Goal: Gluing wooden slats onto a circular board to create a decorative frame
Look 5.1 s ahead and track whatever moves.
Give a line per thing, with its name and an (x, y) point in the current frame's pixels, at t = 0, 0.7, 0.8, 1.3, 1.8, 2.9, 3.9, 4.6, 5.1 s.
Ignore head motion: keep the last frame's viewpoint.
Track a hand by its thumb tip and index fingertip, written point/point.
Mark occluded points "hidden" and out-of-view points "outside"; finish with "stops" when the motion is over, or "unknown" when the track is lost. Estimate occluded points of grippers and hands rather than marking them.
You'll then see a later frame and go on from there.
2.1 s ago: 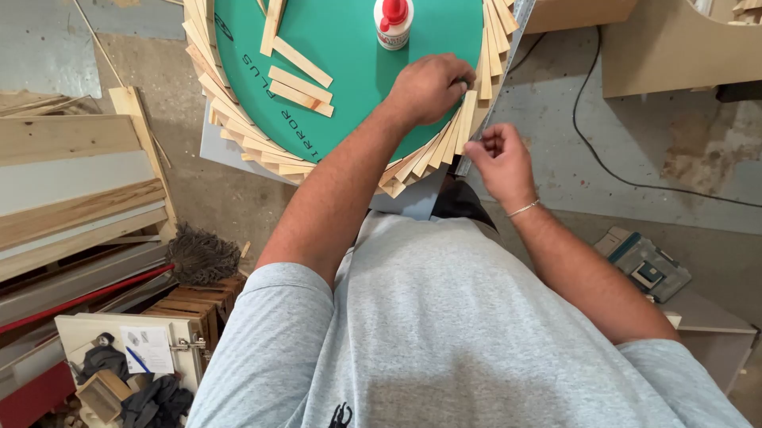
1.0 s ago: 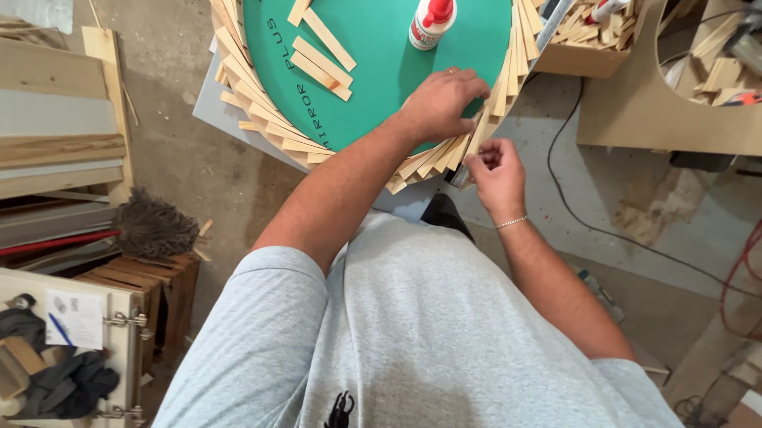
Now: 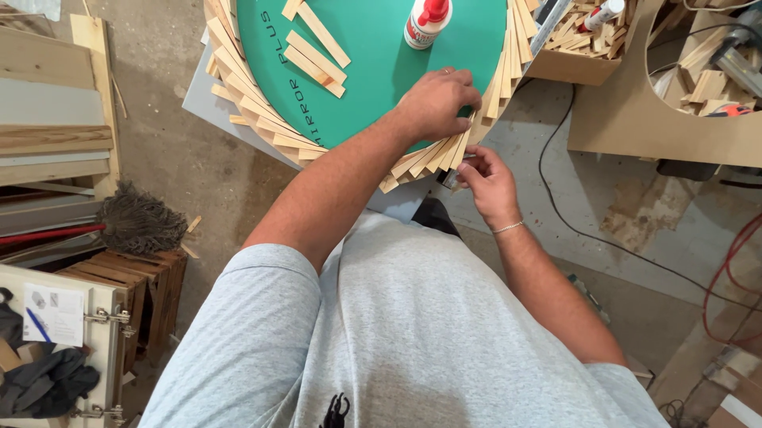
left hand: (466, 123)/(474, 109) (464, 124)/(476, 105) (463, 113)/(479, 98) (416, 122)/(415, 118) (391, 170)/(402, 146) (393, 183)/(399, 155) (427, 174)/(419, 148) (410, 182)/(414, 151) (411, 181)/(416, 149)
right hand: (461, 165)/(464, 151) (463, 159)/(465, 151) (461, 161)/(463, 148) (472, 153)/(477, 145) (457, 175)/(474, 161) (443, 167)/(451, 165) (440, 169)/(454, 137) (434, 175)/(452, 136) (429, 172)/(453, 135)

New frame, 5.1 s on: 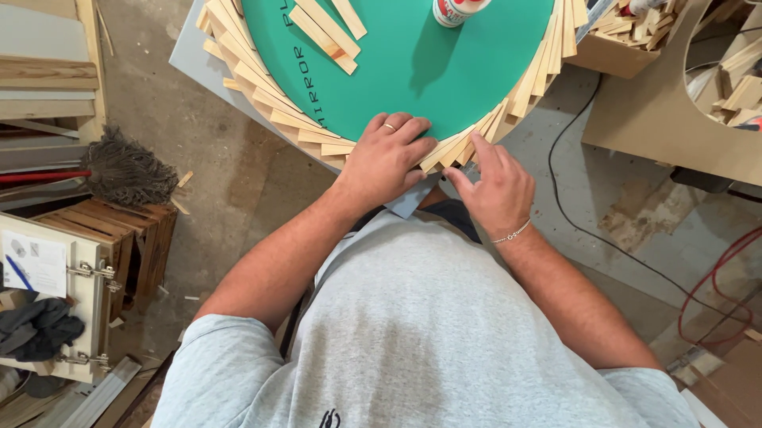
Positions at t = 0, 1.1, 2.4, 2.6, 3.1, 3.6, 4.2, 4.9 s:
left hand: (419, 178)/(430, 146) (379, 124)/(387, 110) (446, 155)/(451, 134) (449, 153)/(456, 131) (448, 154)/(456, 132) (440, 175)/(463, 128) (437, 173)/(473, 132) (438, 169)/(472, 131)
right hand: (442, 172)/(473, 135) (454, 173)/(467, 144) (455, 172)/(492, 131) (456, 172)/(491, 129) (460, 163)/(489, 128) (467, 165)/(491, 129) (475, 149)/(496, 124) (476, 152)/(497, 123)

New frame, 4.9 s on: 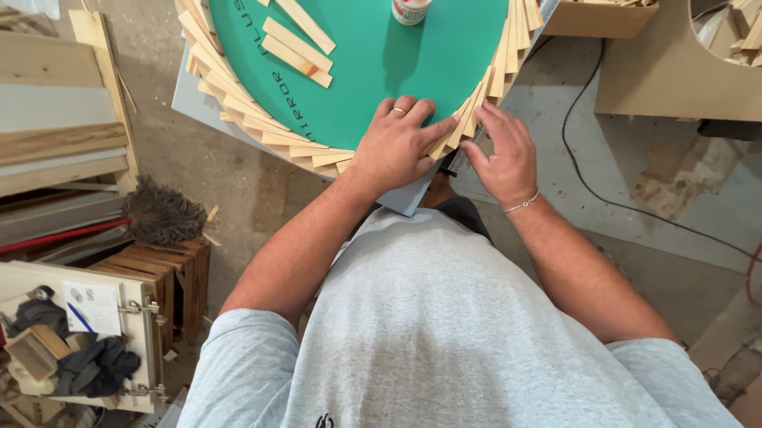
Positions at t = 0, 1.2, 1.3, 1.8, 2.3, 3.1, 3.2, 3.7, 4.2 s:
light wooden slat: (477, 106) (477, 106) (477, 106) (477, 106) (484, 119) (489, 109) (489, 112) (485, 120) (466, 134)
left hand: (429, 164)/(454, 121) (361, 143)/(356, 143) (362, 150)/(357, 148) (372, 182)/(366, 181) (454, 169)/(442, 137) (471, 150)/(460, 126) (471, 150)/(459, 125) (471, 149)/(461, 123) (438, 171)/(435, 138)
right hand: (461, 141)/(475, 108) (502, 133)/(503, 115) (494, 117)/(494, 99) (484, 114)/(481, 102) (490, 113)/(484, 101) (501, 103)/(487, 84) (501, 102)/(491, 88) (493, 107)/(493, 95) (472, 144)/(457, 121)

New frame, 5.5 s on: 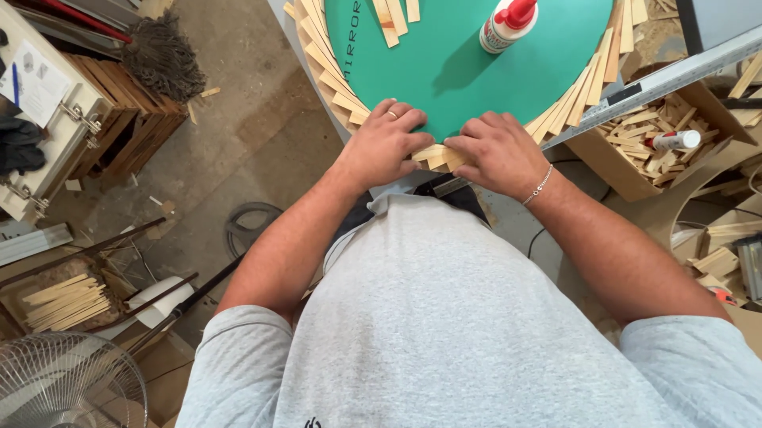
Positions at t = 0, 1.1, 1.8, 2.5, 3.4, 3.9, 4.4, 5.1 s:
light wooden slat: (456, 158) (477, 156) (478, 156) (489, 147) stops
left hand: (416, 169)/(426, 143) (450, 176)/(453, 147) (383, 105)/(386, 93) (398, 136)/(398, 115) (353, 88)/(356, 84) (392, 154)/(398, 128) (393, 154)/(400, 130) (396, 164)/(404, 123)
right hand: (456, 174)/(453, 145) (478, 167)/(478, 145) (479, 167)/(479, 142) (487, 174)/(491, 161) (490, 171)/(495, 159) (489, 173)/(493, 159) (485, 178)/(493, 159) (489, 179)/(491, 191)

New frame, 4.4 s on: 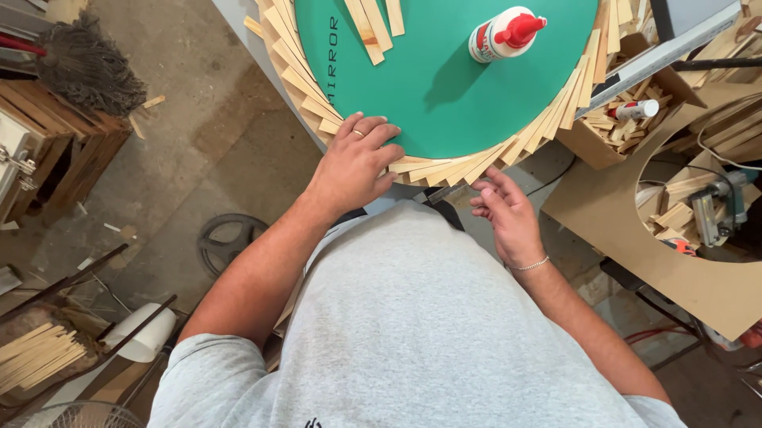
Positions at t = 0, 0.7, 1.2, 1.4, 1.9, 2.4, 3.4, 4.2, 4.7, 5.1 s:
left hand: (391, 179)/(397, 156) (396, 190)/(402, 150) (419, 191)/(424, 161) (422, 185)/(429, 165) (421, 184)/(429, 164) (357, 120)/(360, 106) (386, 161)/(375, 148) (404, 183)/(411, 167) (400, 181)/(411, 168) (391, 181)/(384, 179)
right hand: (486, 192)/(490, 169) (488, 190)/(491, 202) (481, 192)/(481, 184) (482, 192)/(480, 179) (482, 194)/(479, 177) (496, 193)/(496, 186) (436, 170)/(443, 153) (438, 197)/(435, 168) (457, 179)/(462, 163) (449, 165)/(455, 164)

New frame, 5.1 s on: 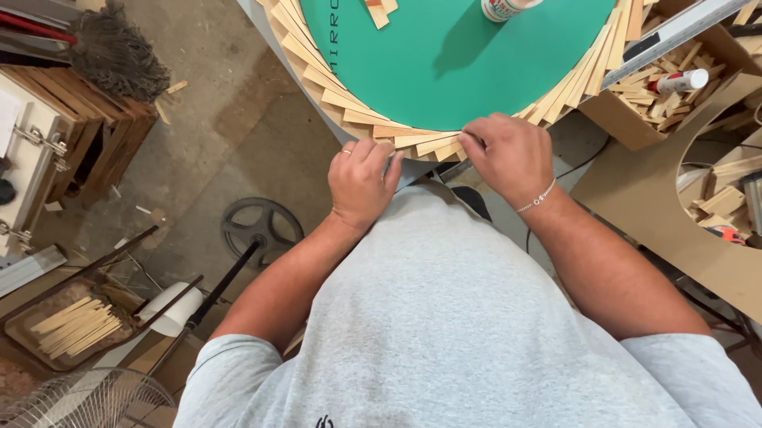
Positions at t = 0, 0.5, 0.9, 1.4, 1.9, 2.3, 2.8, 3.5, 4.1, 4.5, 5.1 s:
left hand: (400, 154)/(392, 151) (398, 148)/(391, 157) (400, 152)/(388, 157) (418, 179)/(415, 155) (418, 183)/(416, 155) (418, 183)/(413, 159) (435, 189)/(435, 159) (440, 193)/(446, 166) (454, 195)/(459, 154) (456, 194)/(463, 171) (470, 183)/(483, 157)
right hand: (462, 136)/(469, 135) (463, 130)/(468, 132) (479, 121)/(482, 118) (479, 151)/(471, 133) (483, 159)/(472, 135) (492, 156)/(483, 129) (499, 153)/(490, 131) (510, 152)/(504, 128) (509, 150)/(504, 125) (473, 160)/(508, 134) (479, 157)/(506, 133)

